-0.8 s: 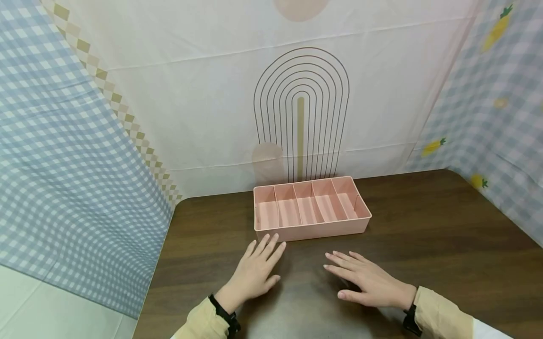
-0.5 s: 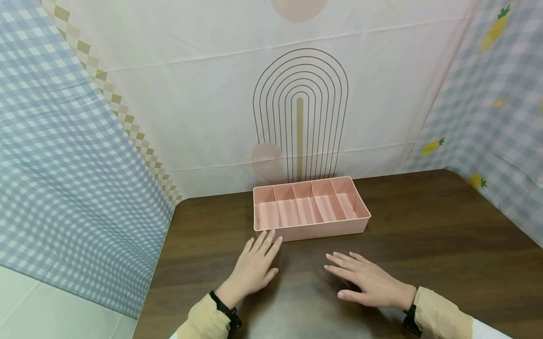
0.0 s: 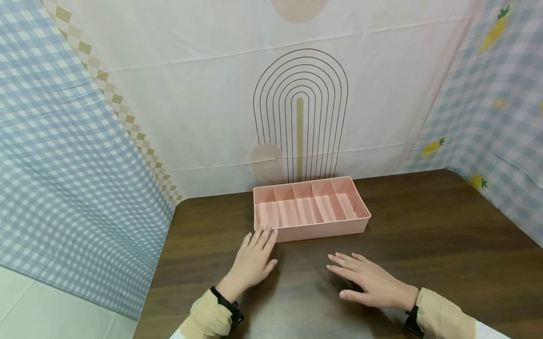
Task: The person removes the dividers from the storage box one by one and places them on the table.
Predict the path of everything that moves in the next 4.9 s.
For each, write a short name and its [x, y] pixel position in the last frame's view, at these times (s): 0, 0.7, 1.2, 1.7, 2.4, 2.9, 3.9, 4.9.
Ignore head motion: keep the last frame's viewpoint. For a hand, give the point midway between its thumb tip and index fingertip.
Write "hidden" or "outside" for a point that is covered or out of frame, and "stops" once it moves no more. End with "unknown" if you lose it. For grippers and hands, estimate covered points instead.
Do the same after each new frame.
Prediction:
left hand: [279, 245] [274, 232] [270, 224] [266, 217] [264, 214] [263, 212] [260, 211] [259, 206]

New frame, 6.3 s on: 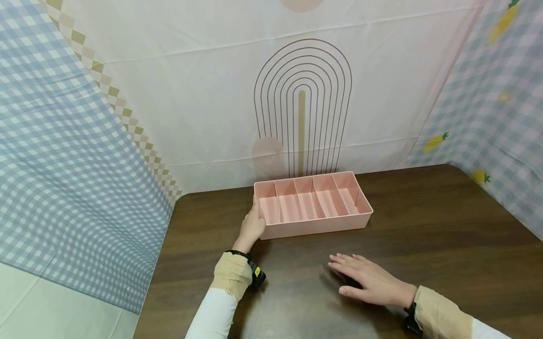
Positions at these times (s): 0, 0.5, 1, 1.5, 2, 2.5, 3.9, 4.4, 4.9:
right hand: [336, 276] [338, 263] [342, 247] [346, 236] [353, 222] [353, 214] [348, 210] [346, 212] [347, 214]

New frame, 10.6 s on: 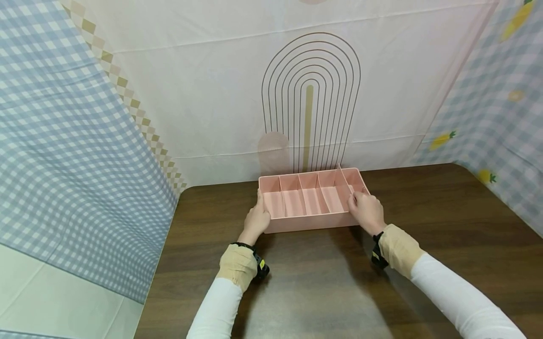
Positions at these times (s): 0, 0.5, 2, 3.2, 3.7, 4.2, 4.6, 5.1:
right hand: [356, 201] [356, 199] [359, 193] [364, 192] [363, 193] [365, 197] [363, 201] [358, 204]

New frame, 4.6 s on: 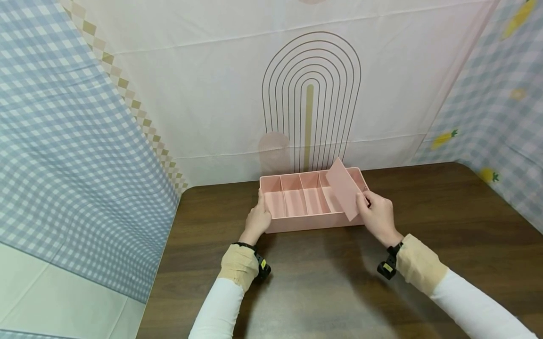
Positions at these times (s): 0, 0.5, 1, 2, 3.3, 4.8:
pink plastic divider: [344, 188] [340, 193] [336, 198] [329, 210] [325, 234] [324, 255]
right hand: [364, 200] [358, 203] [355, 208] [347, 218] [346, 242] [344, 261]

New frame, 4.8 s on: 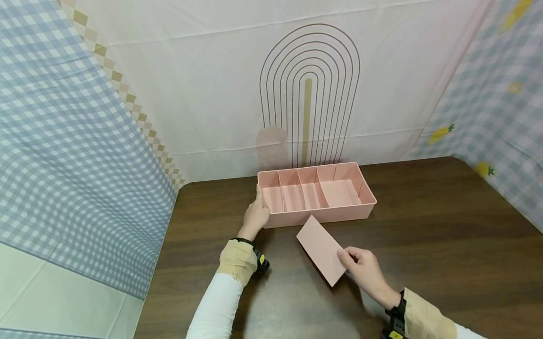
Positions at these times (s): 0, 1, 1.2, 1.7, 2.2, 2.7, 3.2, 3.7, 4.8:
pink plastic divider: [322, 250] [319, 258] [317, 259] [315, 263] [313, 266] [311, 271] stops
right hand: [342, 256] [337, 269] [335, 273] [332, 282] [332, 285] [331, 292] [331, 293] [331, 291] [333, 275]

